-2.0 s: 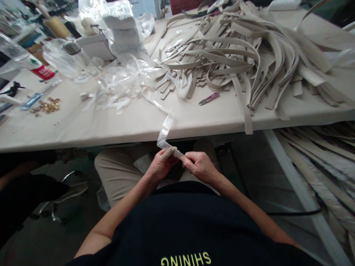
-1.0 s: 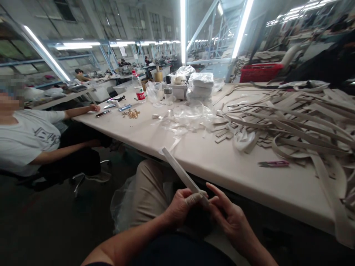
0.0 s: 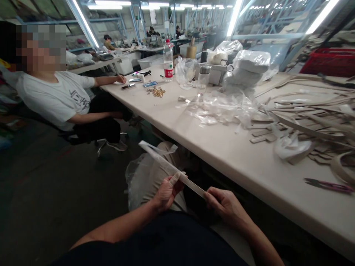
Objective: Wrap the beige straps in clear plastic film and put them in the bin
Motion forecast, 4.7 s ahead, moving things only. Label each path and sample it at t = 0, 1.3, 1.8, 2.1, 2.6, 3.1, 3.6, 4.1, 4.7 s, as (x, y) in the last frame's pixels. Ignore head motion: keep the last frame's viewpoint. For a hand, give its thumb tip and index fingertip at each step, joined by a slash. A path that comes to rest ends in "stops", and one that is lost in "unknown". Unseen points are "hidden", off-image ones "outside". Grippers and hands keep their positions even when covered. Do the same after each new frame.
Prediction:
beige strap: (180, 177) (185, 177) (183, 171) (190, 175) (184, 173) (185, 177) (205, 195) (206, 220) (239, 243)
clear plastic film sleeve: (155, 154) (166, 163) (171, 164) (178, 167) (175, 169) (176, 172) (197, 190) (206, 220) (237, 242)
left hand: (180, 174)/(183, 174) (187, 173)/(191, 175) (193, 174)/(197, 176) (201, 180)/(206, 182) (200, 180)/(206, 185) (202, 188)/(206, 193) (188, 177)/(198, 180) (162, 148)/(168, 150) (254, 211)/(250, 210)

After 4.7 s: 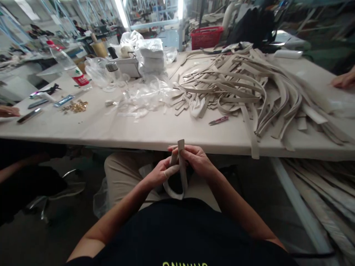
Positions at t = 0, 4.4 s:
left hand: (180, 166)/(185, 166) (180, 148)/(186, 146)
right hand: (180, 150)/(172, 153) (221, 97)/(215, 104)

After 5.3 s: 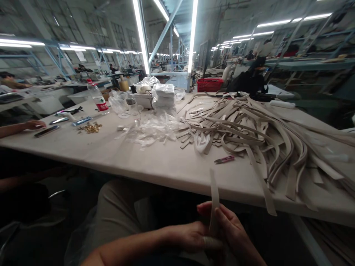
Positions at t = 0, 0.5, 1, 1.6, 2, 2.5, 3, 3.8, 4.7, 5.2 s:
beige strap: (214, 203) (243, 208) (231, 211) (206, 198) (177, 181) (184, 177) (194, 211) (187, 204) (183, 205) (185, 201)
clear plastic film sleeve: hidden hidden (163, 126) (164, 154) (181, 167) (186, 170) (178, 163) (167, 163) (163, 173) (173, 177)
left hand: (228, 245)/outside (175, 133)/(169, 132) (166, 130)/(166, 134) (164, 171)/(170, 182) (181, 205)/(187, 221) (187, 207)/(184, 211) (181, 175)/(181, 182) (177, 185)/(175, 185) (194, 216)/(196, 222) (207, 232)/(205, 243)
right hand: (215, 206)/(204, 206) (239, 219)/(233, 221) (228, 223)/(222, 221) (207, 206)/(198, 210) (179, 190)/(174, 195) (187, 188)/(182, 192) (203, 228)/(203, 245) (197, 218)/(192, 203) (204, 233)/(200, 212) (208, 240)/(205, 216)

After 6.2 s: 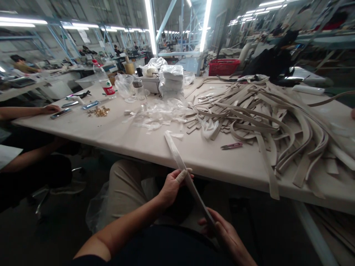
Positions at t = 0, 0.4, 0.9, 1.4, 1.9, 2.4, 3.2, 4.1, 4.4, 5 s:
beige strap: (194, 192) (188, 184) (190, 182) (183, 175) (186, 172) (173, 175) (186, 178) (186, 180) (182, 182) (181, 184)
clear plastic film sleeve: (177, 157) (181, 162) (179, 158) (176, 159) (184, 168) (169, 166) (184, 174) (185, 179) (182, 182) (181, 185)
left hand: (187, 170)/(190, 170) (190, 177)/(192, 176) (194, 182)/(197, 184) (185, 171)/(189, 175) (188, 178)/(189, 179) (169, 161)/(171, 162) (186, 171)/(188, 171) (187, 173)/(187, 172) (176, 162)/(178, 162) (175, 162)/(182, 164)
right hand: (216, 218)/(201, 208) (192, 193)/(189, 200) (199, 202)/(196, 212) (189, 189)/(187, 197) unknown

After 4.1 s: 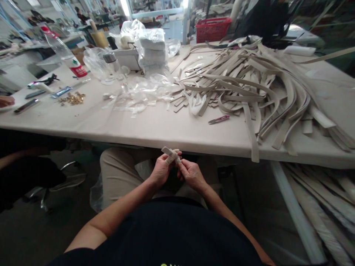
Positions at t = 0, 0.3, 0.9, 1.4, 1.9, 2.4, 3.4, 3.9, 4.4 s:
beige strap: (175, 157) (172, 160) (171, 162) (162, 159) (152, 161) (148, 165) (146, 158) (146, 159) (190, 183)
clear plastic film sleeve: (175, 157) (172, 160) (171, 163) (168, 166) (163, 172) (161, 177) (157, 164) (161, 164) (191, 183)
left hand: (175, 151)/(176, 150) (163, 142)/(167, 142) (162, 142)/(170, 143) (154, 140)/(167, 150) (128, 130)/(145, 141) (108, 132)/(131, 138) (91, 126)/(95, 124) (79, 124)/(89, 122) (190, 177)/(190, 171)
right hand: (177, 164)/(177, 170) (176, 168)/(175, 174) (175, 169)/(175, 175) (159, 165)/(165, 173) (157, 174)/(163, 181) (154, 182)/(159, 185) (194, 192)/(190, 190) (206, 188)/(205, 188) (200, 183)/(198, 186)

